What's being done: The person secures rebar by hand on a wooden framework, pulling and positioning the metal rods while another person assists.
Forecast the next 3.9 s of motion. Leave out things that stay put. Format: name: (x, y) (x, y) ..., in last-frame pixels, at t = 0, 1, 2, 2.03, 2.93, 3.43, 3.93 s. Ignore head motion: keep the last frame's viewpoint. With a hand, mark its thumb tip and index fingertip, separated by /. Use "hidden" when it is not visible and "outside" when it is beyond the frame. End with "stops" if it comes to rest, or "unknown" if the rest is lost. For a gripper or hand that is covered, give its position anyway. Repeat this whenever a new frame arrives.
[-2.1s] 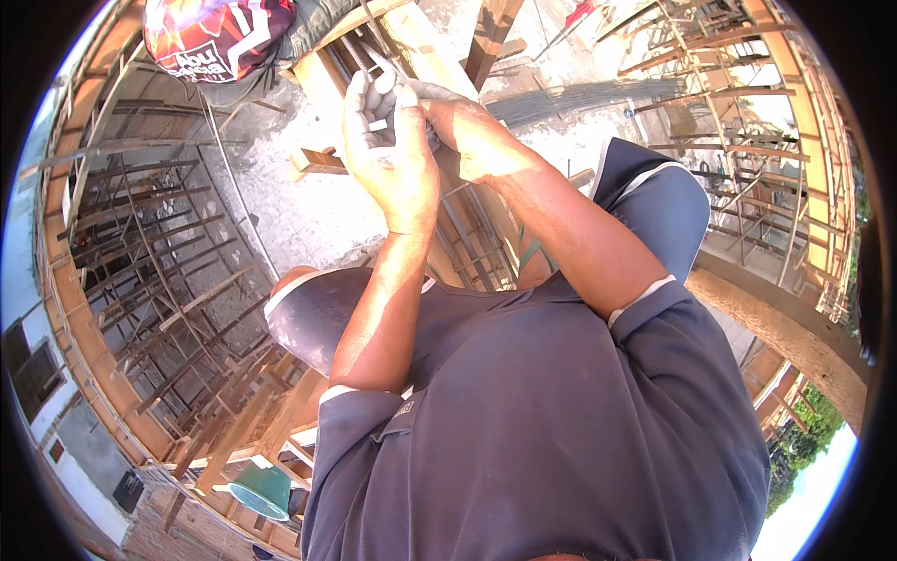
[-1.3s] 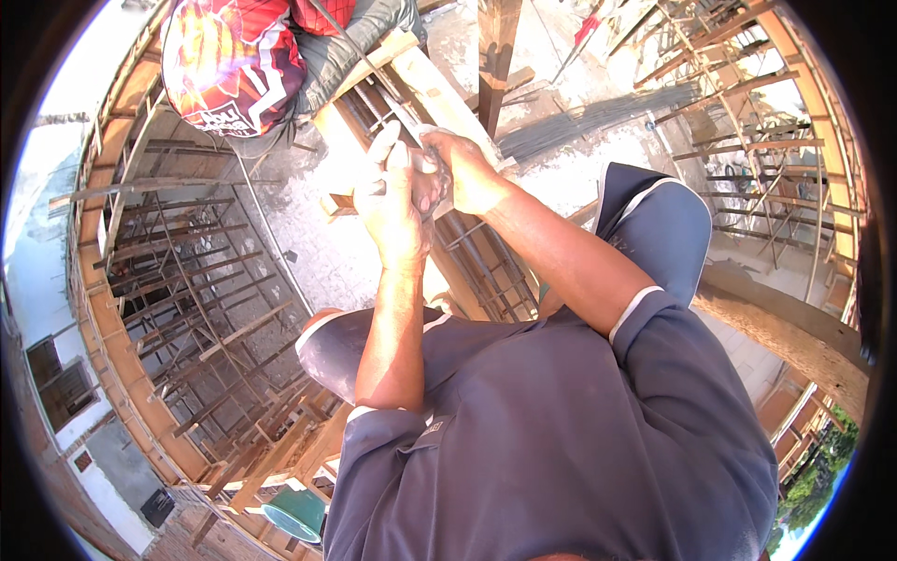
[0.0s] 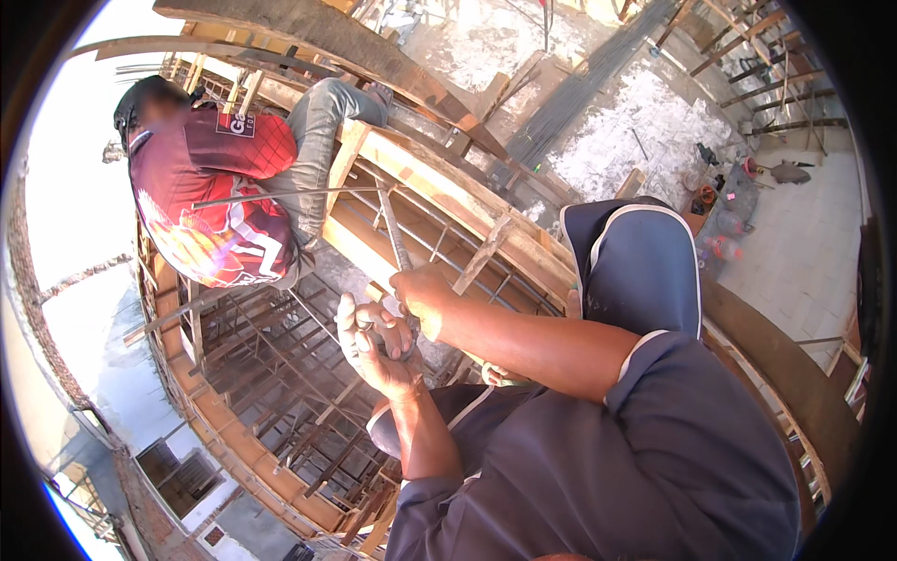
steel rebar crowbar with claw: (398, 250) (401, 235) (365, 270) (365, 271) (390, 285) (379, 306) (417, 329)
white cigarette: hidden (355, 298) (364, 330) (364, 336) hidden hidden hidden
left hand: (356, 340)/(348, 293) (400, 317)/(376, 282) (384, 318)/(368, 289) (384, 326)/(368, 296) (358, 364)/(349, 327) (361, 372)/(360, 329) (319, 389)/(316, 358)
right hand: (392, 282)/(395, 289) (410, 280)/(414, 266) (395, 269)/(393, 280) (398, 275)/(397, 285) (426, 316)/(395, 305) (388, 316)/(386, 317) (379, 308)/(381, 308)

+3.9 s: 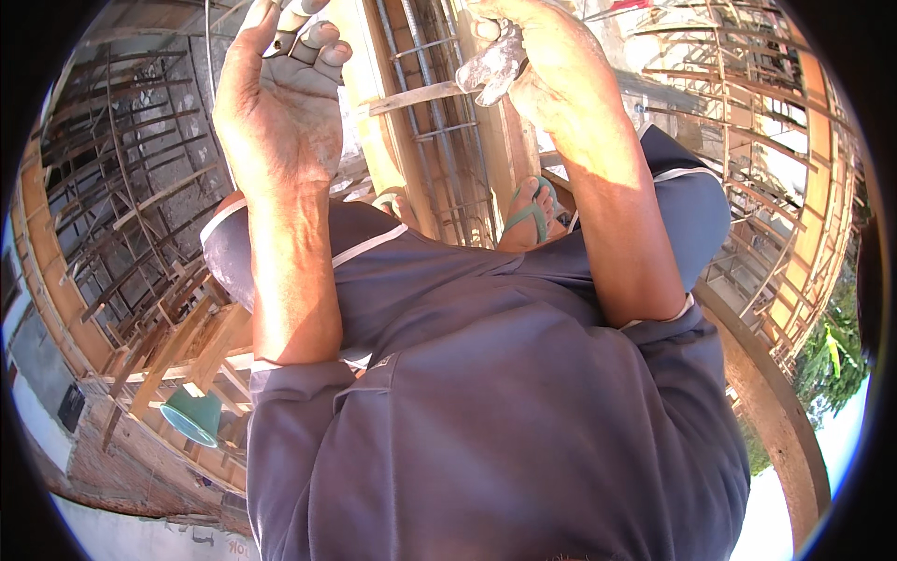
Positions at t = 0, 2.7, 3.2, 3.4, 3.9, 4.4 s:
steel rebar crowbar with claw: (493, 59) hidden hidden (785, 110) (548, 64) (641, 65)
left hand: (253, 29)/outside (838, 246)/(822, 159) (814, 302)/(822, 212) (640, 131)/(634, 97) (496, 106)/(488, 82) (528, 89)/(526, 61)

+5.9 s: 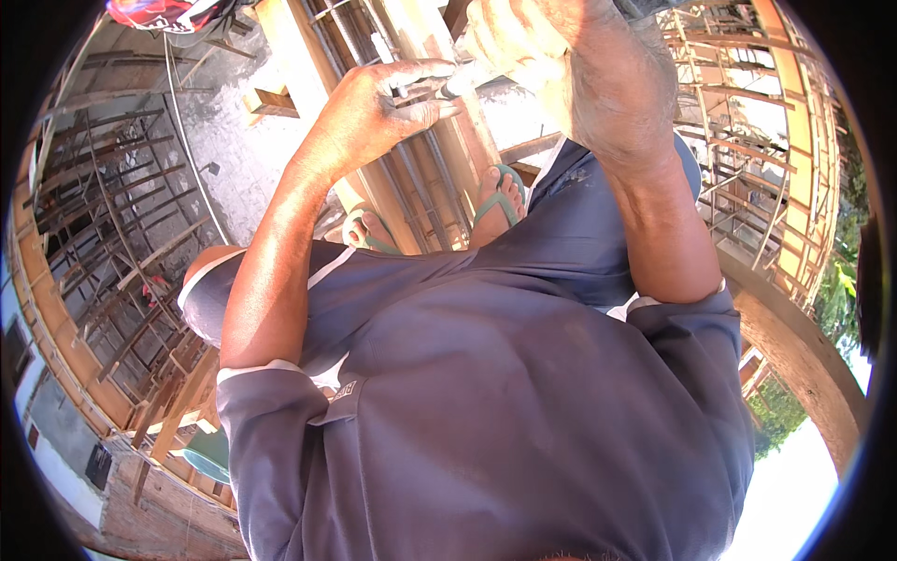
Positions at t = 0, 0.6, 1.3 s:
steel rebar crowbar with claw: (491, 67) (486, 70) (488, 36)
left hand: (448, 114)/(449, 75) (462, 100)/(464, 71) (467, 86)/(459, 67)

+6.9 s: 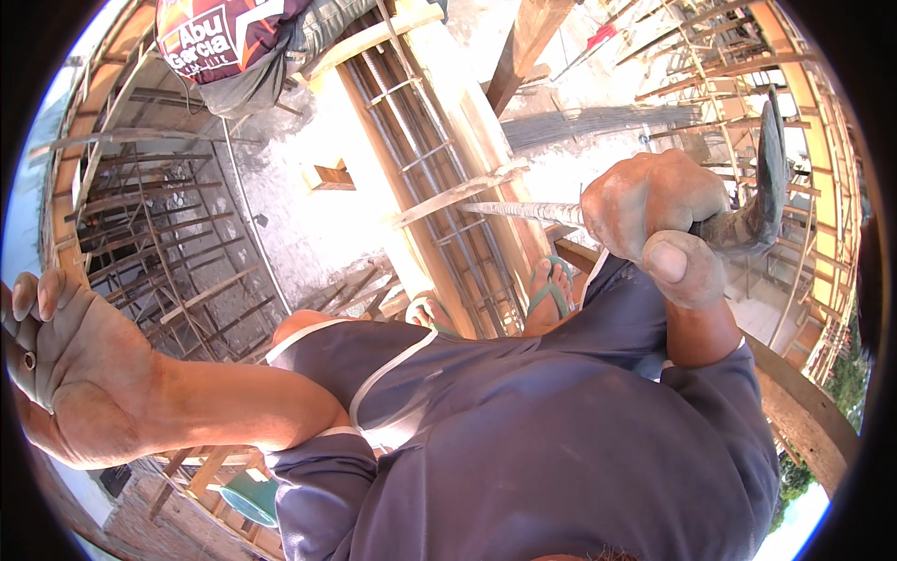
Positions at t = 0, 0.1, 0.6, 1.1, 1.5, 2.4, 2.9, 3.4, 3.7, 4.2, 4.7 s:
steel rebar crowbar with claw: (575, 215) (578, 209) (565, 209) (554, 210) (560, 215) (533, 210) (541, 223) (583, 131) (578, 139) (534, 182) (542, 161)
white cigarette: (29, 360) (29, 352) (435, 119) (495, 449) (550, 487) (564, 530) stops
right hand: (661, 256)/(675, 249) (667, 251)/(678, 245) (700, 196)/(698, 209) (674, 215)/(681, 224) (677, 233)/(681, 242) (710, 168)/(719, 196) (673, 157)/(697, 196) (689, 44)/(655, 28) (700, 39)/(674, 31) (663, 104)/(636, 105) (672, 72)/(639, 65)

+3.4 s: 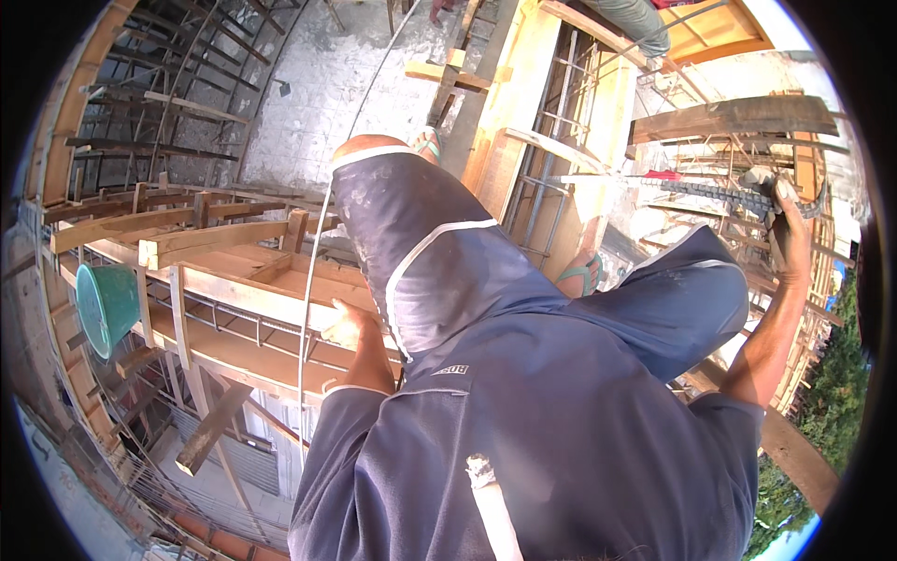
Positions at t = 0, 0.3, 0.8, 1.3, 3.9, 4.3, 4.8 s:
steel rebar crowbar with claw: (701, 191) (684, 196) (685, 183) (683, 182) hidden hidden (668, 191)
green plastic bucket: (108, 306) (108, 306) (108, 306) (108, 306) (113, 330) (134, 330) (138, 338)
left hand: (340, 296)/(325, 333) (340, 296)/(327, 330) (340, 297)/(329, 330) (347, 298)/(327, 332) (136, 318)/(139, 320) (175, 314)/(173, 315) (158, 347)/(153, 342)

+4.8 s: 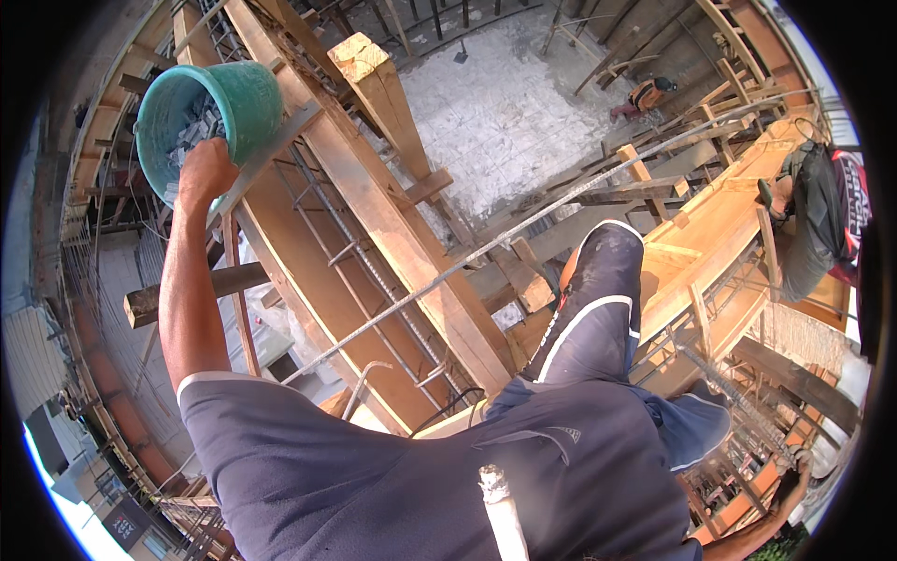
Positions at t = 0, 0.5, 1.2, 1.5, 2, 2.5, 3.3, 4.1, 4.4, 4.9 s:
steel rebar crowbar with claw: (743, 407) (745, 404) (748, 400) (751, 399) (745, 405) (739, 399) (758, 419) (781, 459) (780, 461) (784, 469)
green plastic bucket: (207, 133) (217, 133) (263, 236) (272, 248) (314, 276) (329, 282) stops
small grey concrete spacer block: hidden hidden hidden hidden hidden hidden hidden (745, 319) (734, 289) (727, 287)
left hand: (223, 165)/(221, 154) (239, 167)/(236, 161) (321, 288)/(319, 284) (336, 306)/(326, 298) (333, 334)/(330, 322) (284, 287)/(287, 282) (299, 287)/(291, 265) (750, 315)/(750, 314) (738, 294)/(741, 287) (731, 285)/(727, 281)
right hand: (806, 456)/(802, 454) (815, 449)/(811, 438) (804, 439)/(807, 426) (802, 437)/(805, 423) (804, 443)/(805, 433) (806, 432)/(810, 418) (802, 437)/(799, 429) (790, 448)/(787, 442) (789, 446)/(786, 442) (790, 473)/(794, 462)

